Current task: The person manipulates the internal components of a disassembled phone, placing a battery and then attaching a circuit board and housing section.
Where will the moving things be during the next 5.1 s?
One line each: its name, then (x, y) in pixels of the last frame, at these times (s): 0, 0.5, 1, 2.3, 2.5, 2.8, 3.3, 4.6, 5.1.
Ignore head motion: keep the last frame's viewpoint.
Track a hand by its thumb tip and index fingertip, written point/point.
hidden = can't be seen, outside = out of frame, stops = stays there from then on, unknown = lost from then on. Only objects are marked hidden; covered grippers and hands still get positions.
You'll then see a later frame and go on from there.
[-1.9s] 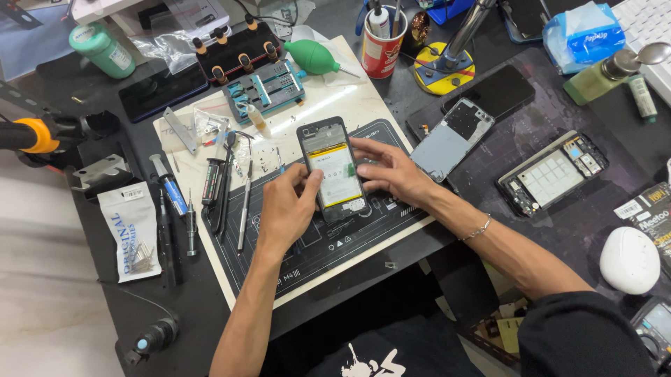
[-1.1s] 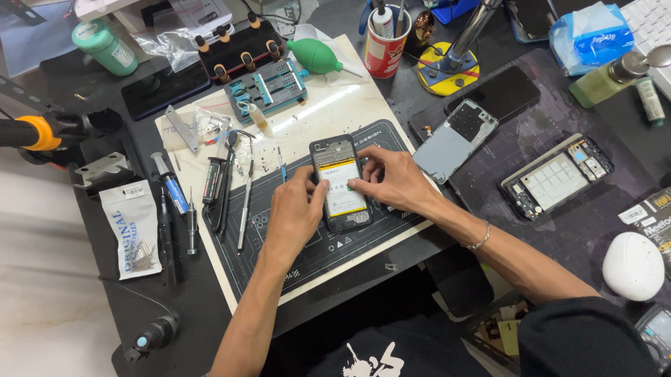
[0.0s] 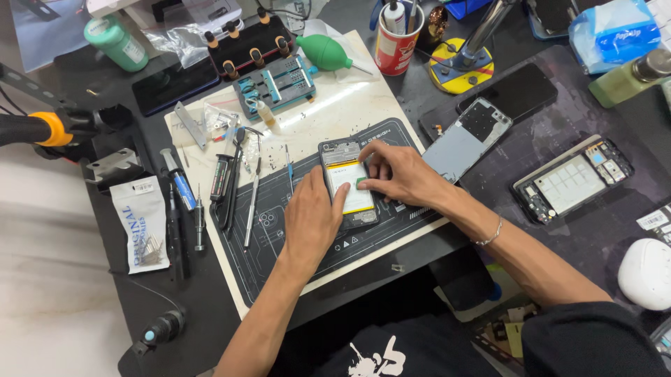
left hand: (347, 187)/(323, 175) (347, 186)/(324, 175) (347, 187)/(323, 175) (344, 219)/(327, 164) (346, 224)/(335, 164) (345, 231)/(341, 167) stops
right hand: (359, 187)/(361, 161) (364, 187)/(360, 179) (362, 184)/(366, 174) stops

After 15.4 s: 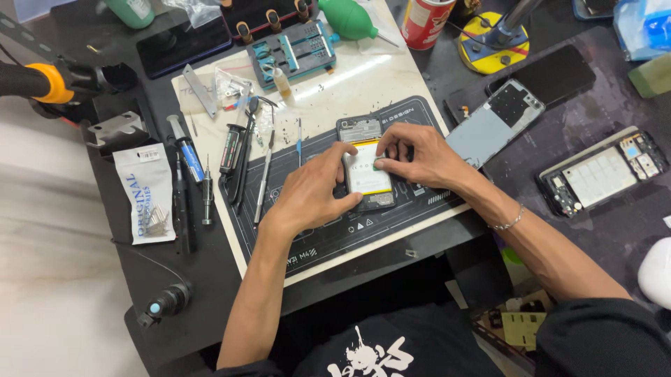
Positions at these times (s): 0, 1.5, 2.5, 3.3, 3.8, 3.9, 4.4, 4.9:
left hand: (360, 199)/(351, 154) (366, 204)/(356, 154) (365, 199)/(354, 148) (366, 213)/(359, 139) (367, 211)/(357, 138) (365, 211)/(357, 139) (366, 210)/(359, 139) (364, 172)/(355, 155)
right hand: (378, 166)/(382, 153) (379, 165)/(384, 152) (378, 165)/(383, 152) (378, 163)/(384, 151) (379, 163)/(380, 151) (382, 163)/(379, 152) (377, 161)/(380, 152) (440, 154)/(443, 142)

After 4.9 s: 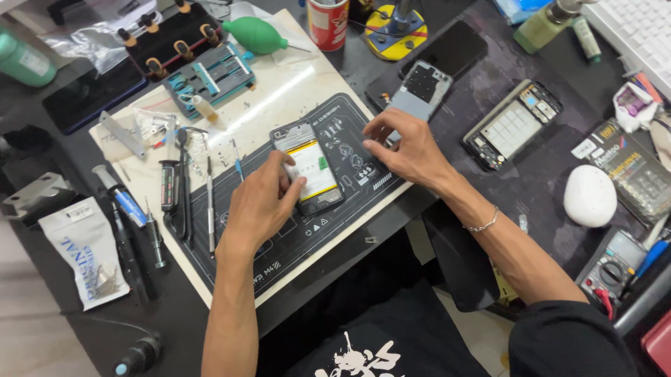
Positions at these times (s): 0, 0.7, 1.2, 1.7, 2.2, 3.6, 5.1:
open phone with white and yellow battery: (307, 169) (310, 180) (319, 181) (320, 182) (311, 185) (248, 156) (248, 156)
grey phone back cover with black patch: (415, 102) (416, 106) (416, 106) (412, 98) (343, 123) (294, 155) (302, 153)
left hand: (303, 180)/(290, 166) (301, 177)/(296, 175) (305, 176)/(299, 175) (303, 174)/(297, 173) (301, 170)/(300, 157) (269, 160)/(271, 162) (275, 161)/(274, 157)
right hand: (369, 146)/(369, 134) (409, 132)/(441, 95) (401, 135)/(463, 82) (410, 133)/(435, 95) (364, 154)/(362, 135) (300, 159)/(298, 153) (308, 157)/(306, 157)

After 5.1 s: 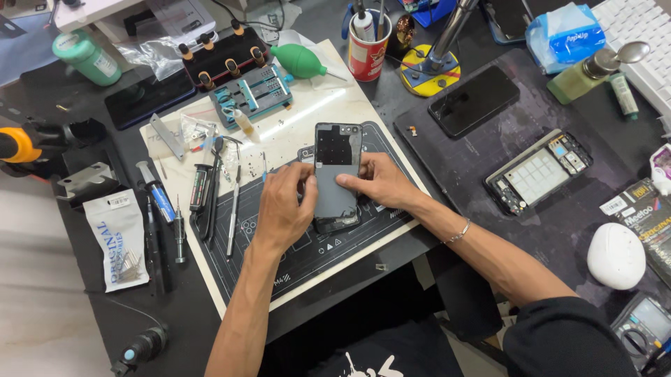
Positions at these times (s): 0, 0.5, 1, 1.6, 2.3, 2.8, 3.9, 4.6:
left hand: (312, 179)/(311, 175) (314, 175)/(310, 178) (314, 182)/(310, 184) (162, 195)/(199, 157) (313, 117)/(304, 149) (316, 181)/(316, 181) (312, 179)/(310, 184) (312, 182)/(309, 183)

